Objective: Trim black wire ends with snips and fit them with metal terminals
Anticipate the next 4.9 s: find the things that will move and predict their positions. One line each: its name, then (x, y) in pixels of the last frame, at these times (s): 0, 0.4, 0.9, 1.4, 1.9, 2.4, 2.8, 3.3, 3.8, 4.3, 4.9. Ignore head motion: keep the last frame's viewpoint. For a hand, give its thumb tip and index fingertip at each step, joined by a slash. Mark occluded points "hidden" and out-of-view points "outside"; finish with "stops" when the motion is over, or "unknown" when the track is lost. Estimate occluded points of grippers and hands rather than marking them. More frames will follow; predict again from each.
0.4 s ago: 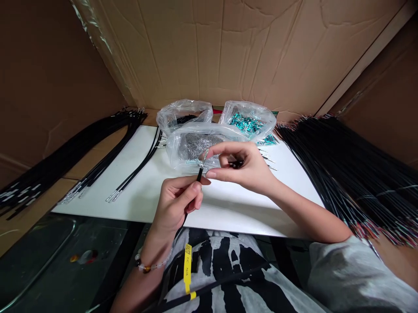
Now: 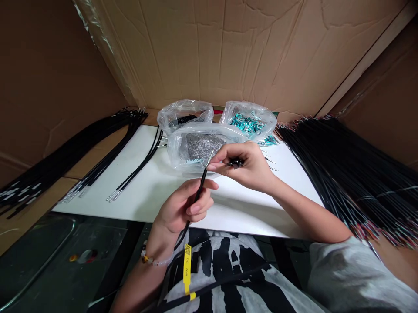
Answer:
black cable with stripped end: (202, 183) (204, 176) (202, 172) (200, 171) (196, 168) (178, 211) (173, 206) (167, 203) (166, 202) (168, 203) (160, 202)
black thread snips: (235, 162) (222, 201) (216, 202) (244, 147) (227, 174) (213, 165) (224, 140) (224, 144) (222, 146) (221, 146) (217, 144)
left hand: (203, 181)/(213, 191) (206, 177)/(201, 200) (202, 179)/(210, 180) (198, 178)/(206, 174) (198, 175)/(205, 180) (212, 158)/(207, 169) (203, 151)/(207, 154) (199, 155)/(201, 150) (199, 154)/(200, 148) (199, 153)/(203, 149) (203, 145)/(207, 145)
right hand: (204, 169)/(211, 172) (211, 171)/(217, 181) (209, 170)/(215, 181) (208, 151)/(215, 155) (202, 172)/(203, 166) (211, 153)/(213, 157) (214, 141)/(216, 144) (215, 150)/(229, 152) (210, 150)/(227, 152) (210, 151)/(224, 154) (210, 144)/(223, 151)

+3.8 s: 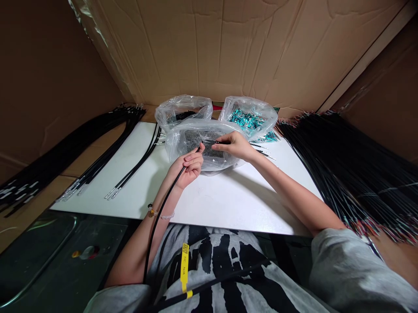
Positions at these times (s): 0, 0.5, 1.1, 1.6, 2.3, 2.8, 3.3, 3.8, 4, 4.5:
black cable with stripped end: (165, 200) (166, 201) (159, 200) (157, 204) (164, 204) (166, 207) (171, 206) stops
left hand: (197, 151)/(199, 145) (198, 150)/(202, 145) (202, 142)/(206, 141) (201, 142)/(205, 143) (206, 144)/(208, 146) stops

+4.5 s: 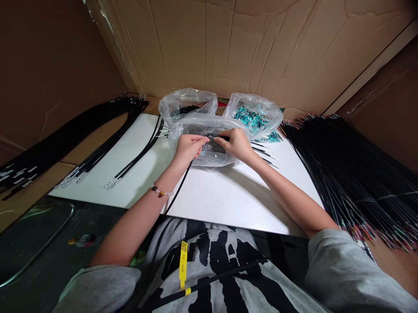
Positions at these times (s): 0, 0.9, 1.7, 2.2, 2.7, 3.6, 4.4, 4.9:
black cable with stripped end: (172, 201) (172, 202) (172, 200) (172, 201) (174, 201) (183, 201) (175, 201) (177, 201)
black thread snips: (220, 137) (220, 138) (222, 139) (224, 137) (220, 135) (227, 131) (222, 137) (226, 133)
right hand: (214, 138)/(223, 146) (213, 139)/(223, 146) (218, 142)/(222, 147) (221, 140)/(224, 144) (216, 138)/(215, 132) (223, 136)/(226, 138) (217, 137)/(220, 145) (221, 134)/(223, 138)

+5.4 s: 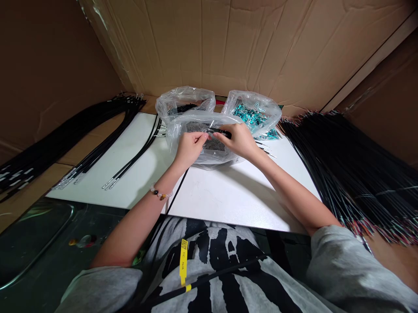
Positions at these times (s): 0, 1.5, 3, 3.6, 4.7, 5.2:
black cable with stripped end: (174, 199) (178, 195) (176, 222) (165, 222) (208, 160) (209, 162)
black thread snips: (221, 132) (220, 122) (226, 151) (223, 153) (264, 116) (228, 151)
left hand: (207, 135)/(211, 142) (213, 133)/(215, 141) (209, 151)/(215, 181) (206, 156)/(205, 189) (202, 163)/(224, 166) (203, 168)/(224, 164)
right hand: (214, 133)/(218, 139) (222, 118)/(224, 141) (232, 160)/(237, 174) (234, 156)/(234, 173) (265, 134)/(250, 129) (231, 163)/(233, 169)

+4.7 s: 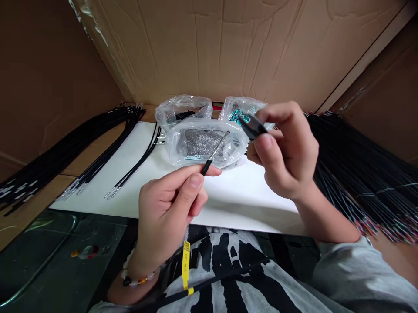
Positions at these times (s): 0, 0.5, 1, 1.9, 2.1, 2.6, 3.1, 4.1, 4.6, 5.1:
black cable with stripped end: (205, 169) (206, 170) (204, 170) (203, 176) (204, 175) (194, 195) (179, 231) (202, 166) (199, 172) (198, 174)
black thread snips: (253, 128) (224, 159) (228, 159) (227, 165) (227, 166) (224, 159) (223, 155) (215, 166) (215, 162) (214, 162)
left hand: (200, 172)/(221, 174) (201, 177)/(220, 172) (197, 176)/(217, 174) (199, 175)/(218, 196) (202, 175)/(217, 196) (206, 174)/(210, 195) (202, 169)/(217, 181) (201, 173)/(209, 170) (201, 177)/(201, 177) (198, 177)/(198, 173)
right hand: (255, 145)/(243, 140) (227, 171)/(229, 176) (233, 165)/(229, 173) (232, 166)/(224, 173) (232, 170)/(226, 177) (228, 163)/(220, 167) (226, 160)/(223, 165) (216, 172)/(222, 178) (220, 168)/(226, 176) (220, 164)/(223, 177)

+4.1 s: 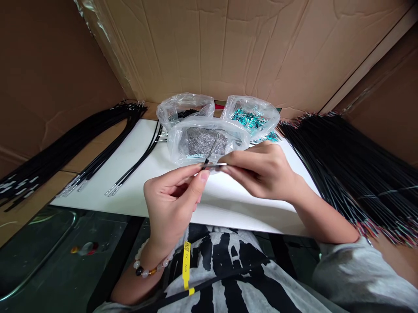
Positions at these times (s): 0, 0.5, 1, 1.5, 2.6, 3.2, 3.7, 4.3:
black cable with stripped end: (205, 164) (202, 171) (201, 173) (185, 206) (176, 199) (177, 198) (178, 203) (179, 204)
black thread snips: (219, 164) (218, 160) (217, 160) (224, 129) (218, 140) stops
left hand: (204, 171)/(212, 169) (204, 175)/(204, 175) (200, 175)/(201, 171) (203, 150)/(211, 156) (203, 145)/(209, 148) stops
right hand: (220, 171)/(225, 177) (224, 166)/(229, 175) (223, 162)/(226, 176) (223, 132)/(219, 137) (211, 141)/(217, 149) (211, 143)/(212, 145) stops

